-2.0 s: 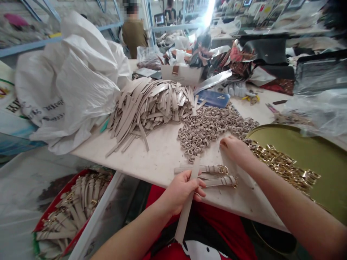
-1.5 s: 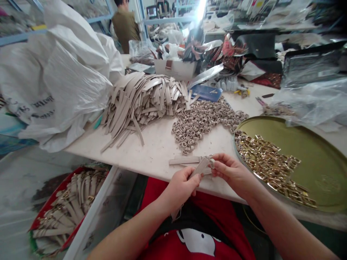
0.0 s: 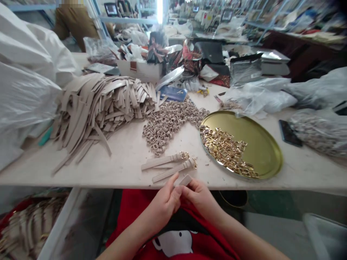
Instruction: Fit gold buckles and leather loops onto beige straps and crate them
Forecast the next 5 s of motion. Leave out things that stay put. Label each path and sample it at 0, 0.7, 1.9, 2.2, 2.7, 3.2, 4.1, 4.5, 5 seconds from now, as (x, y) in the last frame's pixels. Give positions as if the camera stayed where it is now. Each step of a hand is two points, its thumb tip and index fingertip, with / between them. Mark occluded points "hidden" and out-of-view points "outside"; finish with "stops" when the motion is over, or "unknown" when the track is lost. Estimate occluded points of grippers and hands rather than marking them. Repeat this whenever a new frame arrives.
beige leather strap: (178, 188) (177, 168) (182, 191) (179, 184) (179, 181) (181, 196) (168, 171) (164, 168) (170, 194)
gold buckle: hidden (219, 133) (189, 179) (181, 183) (176, 183) (179, 196) (165, 172) (162, 171) (176, 192)
beige leather loop: hidden hidden hidden hidden hidden hidden (197, 124) (176, 157) (179, 189)
left hand: (180, 186)/(178, 175) (179, 166)/(181, 176) (184, 190)/(184, 200) (188, 189)/(186, 190) (184, 184)/(181, 190) (186, 200)/(182, 208) (172, 170)/(171, 176) (170, 165)/(170, 172) (175, 198)/(178, 185)
right hand: (181, 187)/(182, 193) (220, 134)/(221, 135) (188, 186)/(195, 180) (185, 184)/(188, 182) (183, 180)/(182, 178) (188, 201)/(190, 205) (196, 125)/(198, 127) (178, 157)/(180, 161) (179, 194)/(179, 188)

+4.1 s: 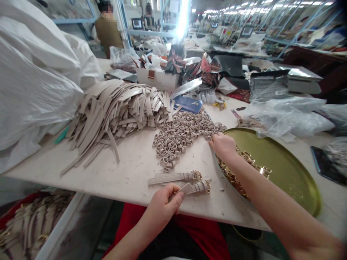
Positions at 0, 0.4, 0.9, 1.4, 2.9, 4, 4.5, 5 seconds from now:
beige leather strap: (178, 194) (175, 189) (180, 219) (178, 221) (182, 235) (188, 251) (187, 216) (190, 190)
beige leather loop: hidden hidden hidden hidden (188, 245) outside (192, 226) (192, 196)
gold buckle: (175, 194) (171, 194) (188, 233) (189, 236) (208, 241) (209, 257) (210, 229) (208, 200)
beige leather loop: (212, 139) (189, 179) (193, 226) (189, 238) hidden hidden hidden hidden
left hand: (183, 194)/(181, 200) (181, 189)/(180, 197) (186, 236)/(190, 218) (185, 234)/(179, 222) (196, 259)/(190, 249) outside/(191, 256) (198, 234)/(189, 234) (193, 201)/(191, 203)
right hand: (211, 140)/(212, 142) (192, 181)/(194, 185) (194, 236)/(192, 224) (193, 250)/(185, 236) (193, 238)/(193, 238) (198, 258)/outside (195, 223)/(188, 215) (195, 195)/(189, 187)

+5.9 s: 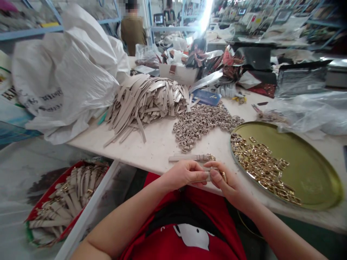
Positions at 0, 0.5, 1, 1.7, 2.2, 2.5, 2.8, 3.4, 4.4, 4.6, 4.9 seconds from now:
beige leather strap: (204, 170) (206, 172) (194, 157) (193, 164) stops
gold buckle: (223, 176) (225, 176) (210, 156) (213, 158) (215, 160) hidden hidden hidden hidden hidden hidden
beige leather strap: hidden hidden hidden (190, 176) (193, 201) (190, 189) (189, 185) (188, 188) (181, 176) (184, 175) (185, 179)
beige leather loop: hidden hidden hidden hidden hidden hidden hidden (245, 147) (210, 138) (204, 142) (201, 148)
left hand: (209, 176)/(205, 179) (214, 176)/(205, 182) (184, 150)/(183, 149) (190, 190)/(190, 186) (204, 189)/(210, 185) (199, 179)/(203, 173) (198, 175)/(202, 171) (197, 172)/(202, 175) (189, 162)/(195, 159) (192, 161)/(198, 159) (194, 165)/(200, 163)
right hand: (211, 171)/(204, 168) (214, 170)/(208, 169) (209, 160)/(207, 154) (214, 161)/(207, 160) (231, 149)/(227, 153) (234, 143)/(235, 140) (240, 151)/(244, 154) (244, 149)/(247, 151) (209, 138)/(208, 137) (205, 139)/(207, 142) (203, 148)/(206, 151)

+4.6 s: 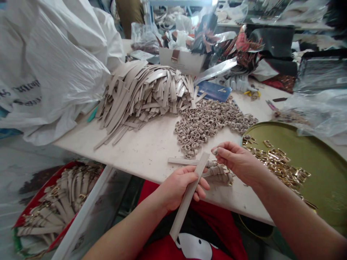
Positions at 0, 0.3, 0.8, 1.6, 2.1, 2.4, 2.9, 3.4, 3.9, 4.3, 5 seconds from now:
beige leather strap: (189, 195) (192, 201) (198, 195) (206, 219) (197, 234) (207, 224) (208, 197) (214, 210) (205, 226) (204, 206) (203, 197)
beige leather loop: (215, 151) (212, 160) (223, 183) (220, 210) (228, 205) hidden hidden hidden hidden hidden hidden
gold buckle: hidden hidden hidden hidden hidden hidden (254, 160) (252, 180) (231, 223) (221, 211) (220, 203)
left hand: (200, 177)/(208, 173) (203, 183)/(210, 179) (208, 194)/(216, 193) (213, 217)/(208, 234) (218, 228)/(215, 237) (226, 206)/(224, 203) (222, 193)/(216, 202) (236, 214)/(227, 214) (226, 220)/(220, 217) (218, 210)/(216, 211) (215, 198)/(213, 200)
right hand: (217, 149)/(219, 151) (215, 162)/(218, 164) (228, 190)/(221, 176) (223, 216)/(218, 206) (230, 204)/(229, 209) (225, 208)/(222, 195) (259, 163)/(258, 164) (256, 184)/(253, 181) (239, 229)/(230, 214) (226, 208)/(220, 210) (226, 200)/(219, 199)

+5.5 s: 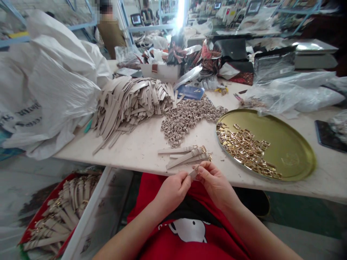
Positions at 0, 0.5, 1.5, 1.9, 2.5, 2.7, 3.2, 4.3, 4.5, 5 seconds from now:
beige leather strap: (187, 181) (189, 184) (189, 181) (190, 186) (179, 161) (176, 156) (182, 162) (182, 178) (184, 176) (190, 180)
gold buckle: (196, 168) (187, 184) (191, 179) (191, 185) (177, 160) (178, 161) (179, 165) (194, 174) (196, 171) (206, 176)
beige leather loop: hidden hidden hidden hidden hidden (192, 125) (196, 151) (194, 178) (193, 176) hidden
left hand: (191, 178)/(192, 187) (195, 186)/(191, 194) (194, 183)/(190, 190) (195, 191)/(188, 196) (183, 160)/(185, 163) (180, 151)/(180, 158) (187, 159)/(187, 166) (189, 177)/(184, 171) (191, 177)/(186, 179) (196, 185)/(197, 179)
right hand: (199, 169)/(200, 169) (196, 183)/(194, 179) (194, 186)/(193, 178) (196, 189)/(198, 191) (197, 130)/(194, 130) (192, 127)/(191, 128) (197, 149)/(199, 156) (195, 174)/(191, 179) (195, 174)/(194, 178) (197, 175)/(198, 176)

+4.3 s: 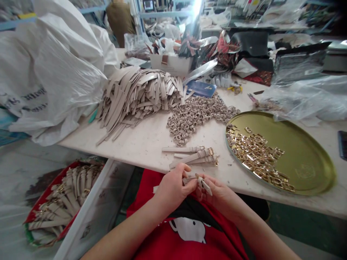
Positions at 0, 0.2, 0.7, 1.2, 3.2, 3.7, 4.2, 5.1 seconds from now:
beige leather strap: (188, 180) (190, 178) (194, 183) (197, 199) hidden hidden hidden hidden
beige leather loop: hidden hidden (199, 183) (200, 202) hidden hidden hidden hidden
gold buckle: (200, 177) (203, 174) (213, 181) (213, 197) hidden hidden hidden hidden
bunch of buckled beige straps: (191, 155) (191, 155) (191, 155) (191, 155) (42, 226) hidden hidden hidden
left hand: (195, 180)/(189, 173) (197, 180)/(191, 181) (202, 189)/(203, 182) (206, 208)/(206, 201) (56, 211)/(33, 218) (84, 166)/(85, 157) (140, 120)/(141, 122) (167, 178)/(164, 179)
right hand: (202, 178)/(197, 182) (202, 178)/(200, 181) (203, 178)/(203, 179) (205, 197)/(205, 200) unknown

